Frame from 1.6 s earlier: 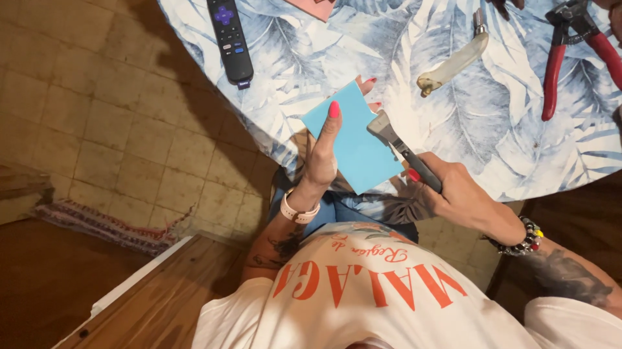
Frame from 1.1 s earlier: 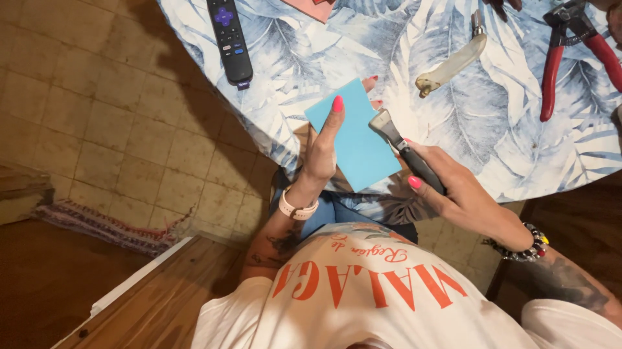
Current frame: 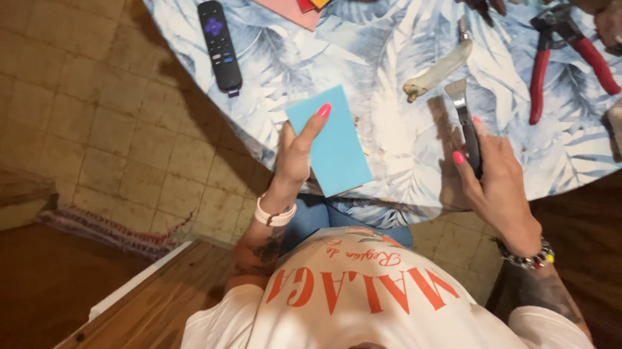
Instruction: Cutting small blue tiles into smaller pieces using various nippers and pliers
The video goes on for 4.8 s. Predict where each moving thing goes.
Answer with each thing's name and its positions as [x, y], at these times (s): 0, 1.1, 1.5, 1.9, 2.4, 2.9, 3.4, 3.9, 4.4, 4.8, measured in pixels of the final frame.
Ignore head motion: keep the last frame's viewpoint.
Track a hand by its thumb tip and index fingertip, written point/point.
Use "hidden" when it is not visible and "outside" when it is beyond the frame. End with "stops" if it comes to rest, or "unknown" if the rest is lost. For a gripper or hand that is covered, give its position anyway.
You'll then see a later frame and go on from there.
light blue rectangular tile: [330, 142] [359, 139] [392, 162] [468, 203] [491, 230] [494, 233] [501, 240] [500, 238] [513, 242] [484, 219]
red-handled tile nippers: [564, 52] outside [567, 97] [558, 264] [569, 299] [573, 303] [569, 304] [567, 301] [568, 300] [589, 275]
left hand: [320, 116]/[328, 106] [369, 159]/[362, 123] [407, 186]/[400, 149] [494, 229]/[496, 195] [523, 257]/[526, 225] [526, 259]/[528, 227] [537, 267]/[538, 232] [530, 264]/[536, 230] [534, 263]/[538, 234] [497, 244]/[502, 206]
right hand: [460, 157]/[473, 118] outside [551, 126]/[558, 102] [556, 283]/[551, 257] [564, 325]/[548, 281] [558, 316]/[554, 285] [553, 308]/[553, 301] [562, 322]/[553, 283] [555, 304]/[557, 294] [558, 287]/[583, 275]

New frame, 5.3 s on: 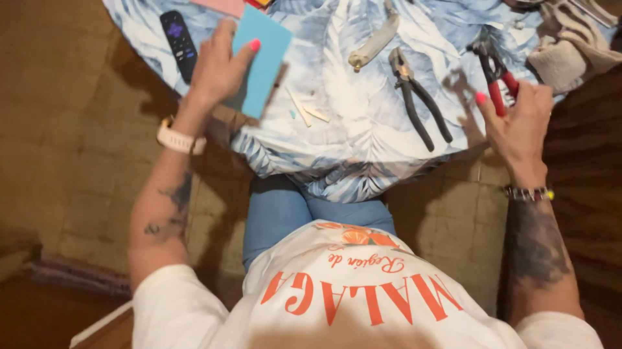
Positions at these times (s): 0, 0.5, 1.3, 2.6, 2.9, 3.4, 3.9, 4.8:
light blue rectangular tile: [256, 61] [238, 61] stops
red-handled tile nippers: [495, 74] [468, 40] [484, 43] [500, 196] [509, 217] [510, 218] [513, 225] [496, 196]
short blue tile strip: [316, 112] [316, 112] [316, 112] [441, 165] [456, 182] [457, 184] [462, 190] [442, 165]
left hand: [256, 42]/[237, 41] [291, 72]/[286, 61] [329, 82]/[335, 84] [451, 164]/[454, 166] [472, 186]/[474, 186] [469, 187]/[475, 188] [476, 193]/[480, 194] [452, 156]/[453, 159]
right hand: [481, 94]/[507, 84] [454, 60]/[480, 50] [481, 62]/[491, 53] [510, 213]/[508, 196] [527, 239]/[520, 215] [526, 238]/[520, 219] [528, 243]/[522, 228] [501, 217]/[503, 198]

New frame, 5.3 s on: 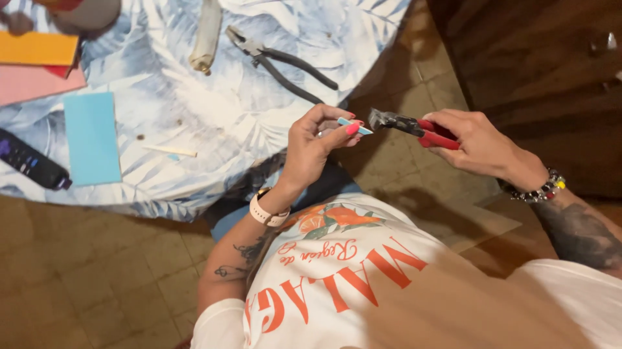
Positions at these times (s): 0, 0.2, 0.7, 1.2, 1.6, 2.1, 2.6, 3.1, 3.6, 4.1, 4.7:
red-handled tile nippers: [416, 128] [415, 131] [414, 133] [412, 134] [413, 135] [420, 132] [412, 131] [411, 134] [411, 135] [409, 130] [355, 115]
short blue tile strip: [355, 126] [356, 128] [355, 128] [354, 127] [353, 127] [356, 127] [351, 127] [354, 128] [353, 129] [340, 124] [249, 115]
left hand: [353, 126]/[351, 121] [358, 128]/[353, 124] [358, 129]/[351, 124] [357, 129]/[350, 124] [355, 129]/[350, 125] [360, 128]/[355, 124] [354, 128]/[349, 124] [357, 129]/[351, 125] [354, 130]/[350, 125] [339, 124]/[334, 114] [169, 149]/[159, 133]
right hand: [435, 146]/[424, 128] [435, 150]/[420, 131] [433, 151]/[421, 135] [434, 153]/[418, 136] [433, 152]/[421, 138] [435, 140]/[436, 139] [426, 143]/[420, 133] [432, 149]/[415, 130] [431, 150]/[416, 133] [425, 146]/[412, 124] [358, 142]/[343, 140]

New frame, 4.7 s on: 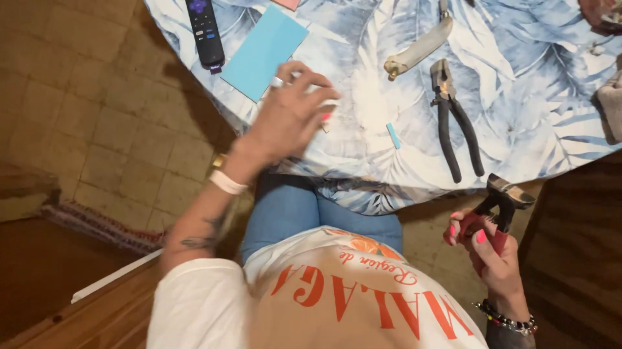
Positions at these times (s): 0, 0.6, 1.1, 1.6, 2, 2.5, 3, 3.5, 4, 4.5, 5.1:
red-handled tile nippers: [493, 211] [471, 199] [470, 202] [496, 245] [515, 265] [514, 272] [517, 272] [529, 281] [537, 278] [531, 275] [523, 269]
long blue tile strip: [322, 124] [316, 114] [324, 112] [453, 200] [475, 231] [469, 236] [475, 238] [487, 244] [507, 238] [493, 212] [503, 222]
left hand: [330, 112]/[337, 95] [312, 107]/[307, 104] [323, 97]/[318, 91] [442, 197]/[465, 197] [483, 231]/[480, 236] [475, 235]/[474, 238] [480, 237]/[477, 241] [491, 242]/[491, 250] [515, 244]/[511, 246] [506, 197]/[491, 191] [506, 211]/[499, 204]
right hand: [478, 235]/[456, 218] [454, 217]/[434, 207] [454, 222]/[436, 214] [507, 273]/[507, 242] [526, 294]/[524, 264] [526, 301]/[526, 265] [535, 305]/[531, 275] [548, 313]/[545, 297] [544, 302]/[546, 281] [526, 298]/[534, 280] [517, 295]/[529, 270]

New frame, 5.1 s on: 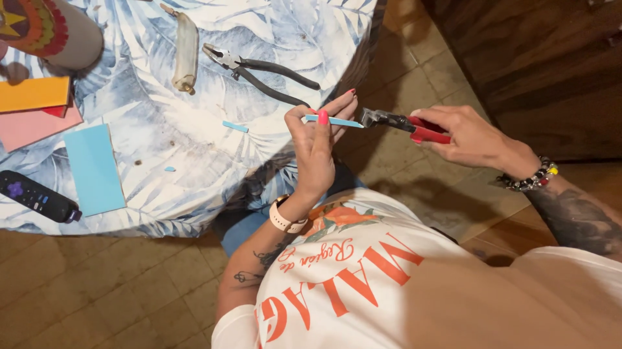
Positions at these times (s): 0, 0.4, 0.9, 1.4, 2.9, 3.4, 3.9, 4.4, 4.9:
long blue tile strip: [333, 120] [335, 121] [333, 121] [346, 118] [358, 128] [356, 124] stops
left hand: [321, 113]/[316, 112] [326, 116]/[320, 121] [326, 115]/[321, 120] [348, 125]/[349, 118] [357, 140]/[355, 121] [350, 135]/[353, 134] stops

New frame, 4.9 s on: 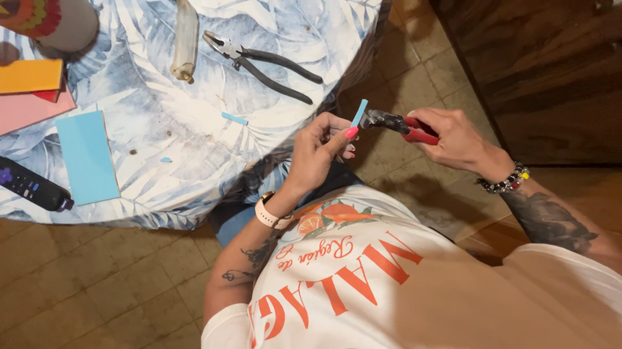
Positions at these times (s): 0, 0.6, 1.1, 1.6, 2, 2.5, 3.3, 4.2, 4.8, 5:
red-handled tile nippers: [401, 125] [401, 123] [398, 132] [398, 131] [397, 132] [398, 132] [400, 134] [391, 103] [292, 59] [293, 53]
long blue tile strip: [356, 121] [337, 118] [332, 123] [331, 124] [330, 122] [332, 124] [335, 126] [329, 128] [214, 138] [213, 134]
left hand: [352, 130]/[352, 128] [347, 124]/[338, 111] [344, 124]/[331, 122] [343, 125]/[330, 125] [342, 125]/[329, 124] [343, 125]/[332, 125] [347, 126]/[336, 126] [342, 129]/[330, 128] [223, 141]/[206, 139] [195, 149]/[180, 156]
right hand: [413, 139]/[408, 123] [410, 145]/[404, 124] [412, 149]/[402, 128] [411, 149]/[399, 126] [411, 148]/[397, 125] [410, 151]/[399, 130] [411, 152]/[399, 132] [386, 125]/[379, 126] [286, 100]/[271, 100] [288, 97]/[272, 96]

